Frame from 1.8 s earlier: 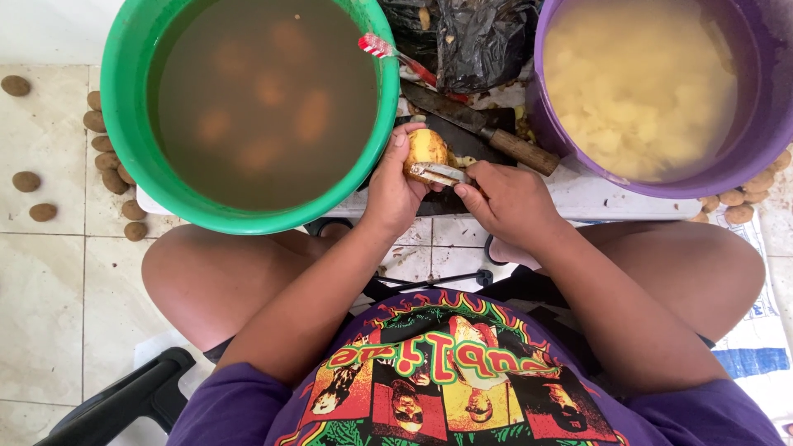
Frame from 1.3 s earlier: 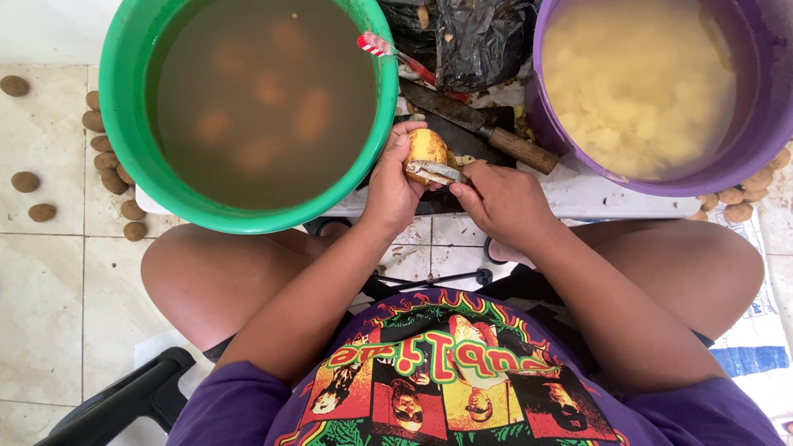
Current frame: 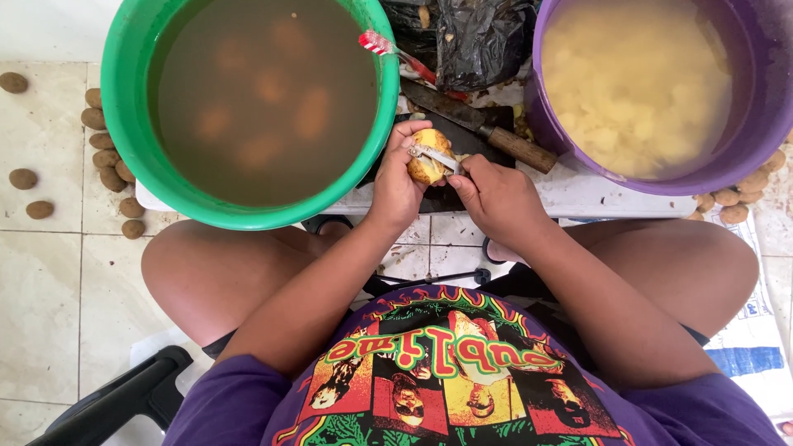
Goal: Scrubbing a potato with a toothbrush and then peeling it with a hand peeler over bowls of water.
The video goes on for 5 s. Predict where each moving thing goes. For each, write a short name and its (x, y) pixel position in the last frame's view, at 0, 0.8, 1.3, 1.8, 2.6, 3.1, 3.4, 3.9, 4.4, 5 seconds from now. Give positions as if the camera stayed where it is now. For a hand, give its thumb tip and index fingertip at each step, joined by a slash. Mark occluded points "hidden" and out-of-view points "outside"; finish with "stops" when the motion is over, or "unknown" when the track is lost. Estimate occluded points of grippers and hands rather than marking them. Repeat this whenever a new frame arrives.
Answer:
orange-handled metal peeler: (446, 162) (451, 164) (458, 168) (460, 166) (467, 164) (470, 164) (471, 159) (469, 164) (472, 136) (501, 134)
left hand: (408, 142)/(423, 125) (410, 144)/(428, 127) (405, 137)/(422, 125) (407, 138)/(423, 126) (412, 149)/(428, 131) (411, 149)/(427, 132) (434, 166)/(432, 131) (458, 180)/(430, 133) (461, 194)/(430, 118) (447, 180)/(428, 134)
right hand: (456, 177)/(465, 174) (457, 177)/(465, 164) (473, 179)/(477, 165) (475, 179)/(479, 163) (481, 180)/(485, 162) (483, 180)/(488, 164) (480, 173)/(486, 155) (480, 180)/(486, 163) (484, 157)/(487, 146) (476, 162)/(483, 148)

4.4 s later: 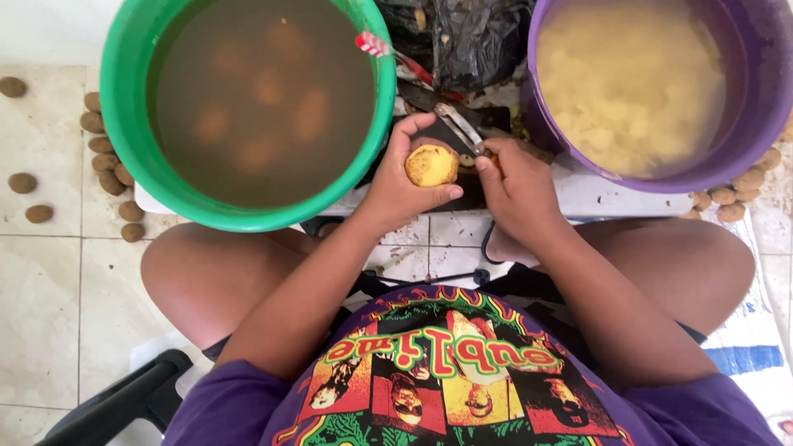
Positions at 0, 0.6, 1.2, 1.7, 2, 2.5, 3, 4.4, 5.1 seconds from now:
partly peeled potato: (431, 166) (433, 159) (431, 150) (425, 150) (425, 155) (441, 166) (432, 159) (443, 169) (425, 160)
orange-handled metal peeler: (468, 136) (497, 134) (473, 134) (455, 162) (459, 150) (476, 135) (472, 140) (461, 138) (484, 163)
left hand: (458, 194)/(426, 119) (445, 180)/(425, 135) (445, 168)/(429, 120) (444, 167)/(420, 125) (448, 169)/(425, 128) (457, 182)/(438, 131) (419, 145)/(429, 137) (431, 158)/(437, 139) (416, 156)/(419, 134)
right hand: (481, 158)/(484, 146) (473, 162)/(479, 148) (490, 151)/(487, 149) (468, 177)/(474, 167) (473, 169)/(479, 166) (482, 154)/(496, 147) (479, 157)/(488, 146) (474, 159)/(476, 150) (465, 167)/(496, 181)

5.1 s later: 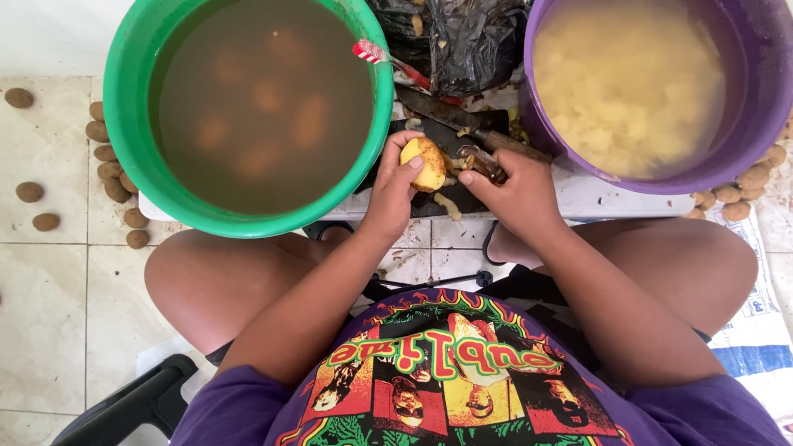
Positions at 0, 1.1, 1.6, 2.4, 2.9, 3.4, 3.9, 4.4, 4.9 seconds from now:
orange-handled metal peeler: (483, 165) (454, 168) (454, 177) (451, 170) (461, 171) (459, 166) (461, 171) (460, 167) (460, 164)
left hand: (415, 159)/(418, 137) (408, 146)/(414, 132) (393, 137)/(411, 124) (413, 149)/(426, 131) (405, 154)/(413, 136) (410, 157)/(417, 136) stops
right hand: (464, 169)/(496, 183) (465, 183)/(467, 149) (467, 187)/(465, 167) (469, 183)/(465, 167) (478, 183)/(472, 165) (473, 179)/(469, 160) (477, 184)/(472, 166) (474, 183)/(469, 163) (473, 179)/(467, 159)

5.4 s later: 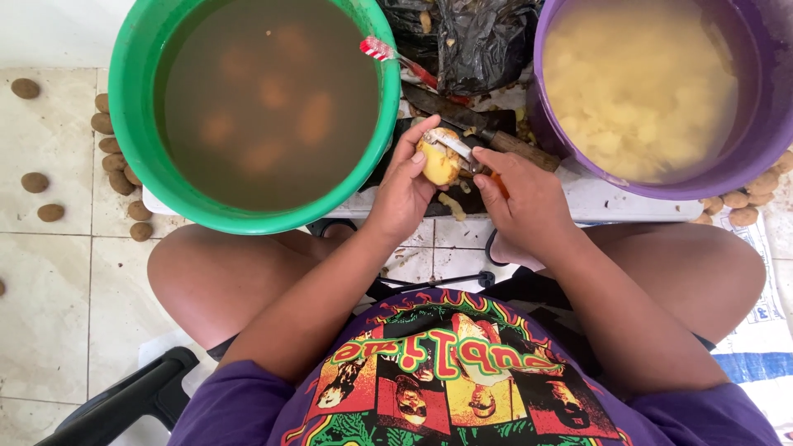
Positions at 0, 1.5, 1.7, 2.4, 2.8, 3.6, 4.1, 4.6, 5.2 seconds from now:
partly peeled potato: (440, 157) (424, 174) (426, 177) (423, 184) (427, 180) (439, 180) (430, 166) stops
orange-handled metal peeler: (466, 156) (453, 174) (451, 179) (442, 186) (441, 170) (496, 136) (480, 146) (471, 167) (465, 172)
left hand: (422, 154)/(434, 119) (411, 159)/(422, 140) (413, 165)/(422, 137) (409, 167)/(416, 148) (412, 168)/(414, 143) (422, 170)/(427, 148) (423, 166)/(429, 138) (438, 182)/(424, 135) (454, 182)/(424, 141)
right hand: (479, 176)/(479, 153) (474, 188)/(464, 170) (473, 194)/(464, 177) (462, 203)/(455, 186) (458, 188)/(453, 170) (470, 171)/(489, 135) (475, 168)/(483, 141) (477, 175)/(480, 161) (475, 186)/(478, 167)

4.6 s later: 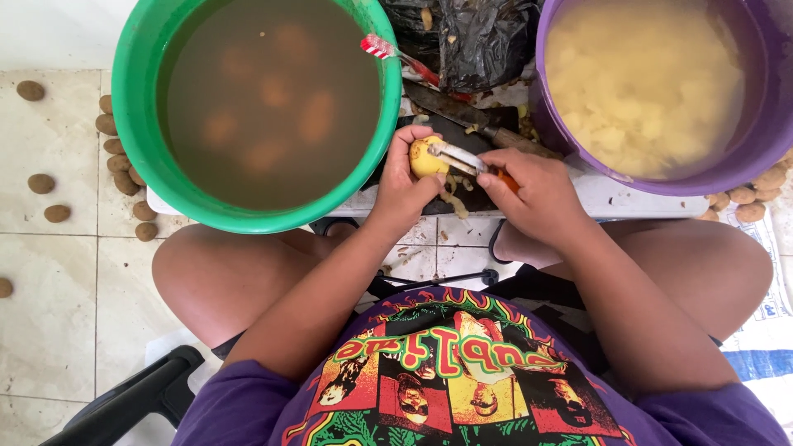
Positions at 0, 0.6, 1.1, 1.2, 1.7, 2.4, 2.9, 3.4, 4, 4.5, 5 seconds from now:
orange-handled metal peeler: (472, 165) (466, 170) (474, 162) (474, 159) (486, 144) (510, 139) (474, 155) (463, 168) stops
left hand: (439, 179)/(425, 132) (455, 180)/(424, 138) (451, 174)/(421, 144) (444, 169)/(420, 144) (461, 180)/(428, 140) (453, 174)/(426, 137) (420, 157)/(419, 122) (452, 178)/(423, 120) stops
right hand: (478, 173)/(481, 159) (476, 183)/(479, 164) (478, 176)/(485, 158) (479, 173)/(488, 155) (489, 158)/(501, 143) (501, 165)/(494, 146) (479, 168)/(485, 159) (473, 181)/(478, 164) stops

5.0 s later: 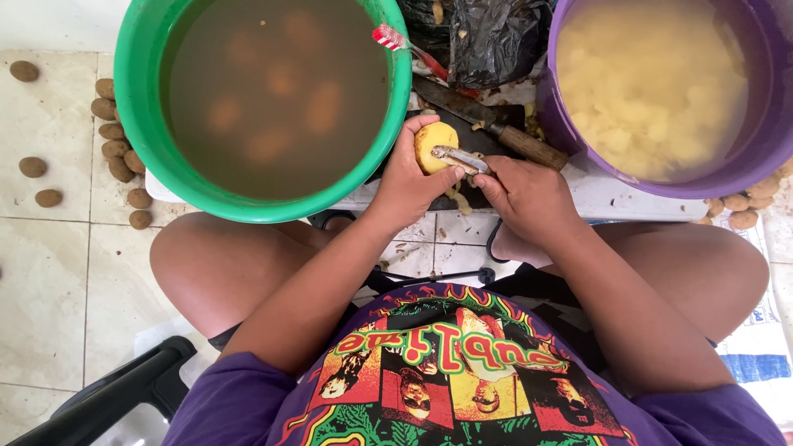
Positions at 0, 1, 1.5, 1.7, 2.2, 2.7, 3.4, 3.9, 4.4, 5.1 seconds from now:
orange-handled metal peeler: (467, 161) (467, 161) (473, 153) (480, 148) (466, 159) (484, 149) (480, 154) (496, 140) (463, 155) (452, 175)
left hand: (460, 172)/(435, 120) (464, 173)/(439, 122) (462, 170)/(436, 130) (464, 173)/(433, 125) (464, 171)/(433, 125) (450, 159)/(434, 131) (459, 162)/(433, 134) (432, 160)/(437, 135) (413, 139)/(431, 128) (407, 133)/(433, 131)
right hand: (479, 178)/(485, 163) (480, 178)/(485, 163) (483, 173)/(487, 165) (490, 165)/(492, 158) (478, 177)/(483, 164) (487, 161)/(498, 150) (485, 167)/(497, 154) (489, 157)/(505, 141) (469, 174)/(475, 154) (468, 186)/(472, 167)

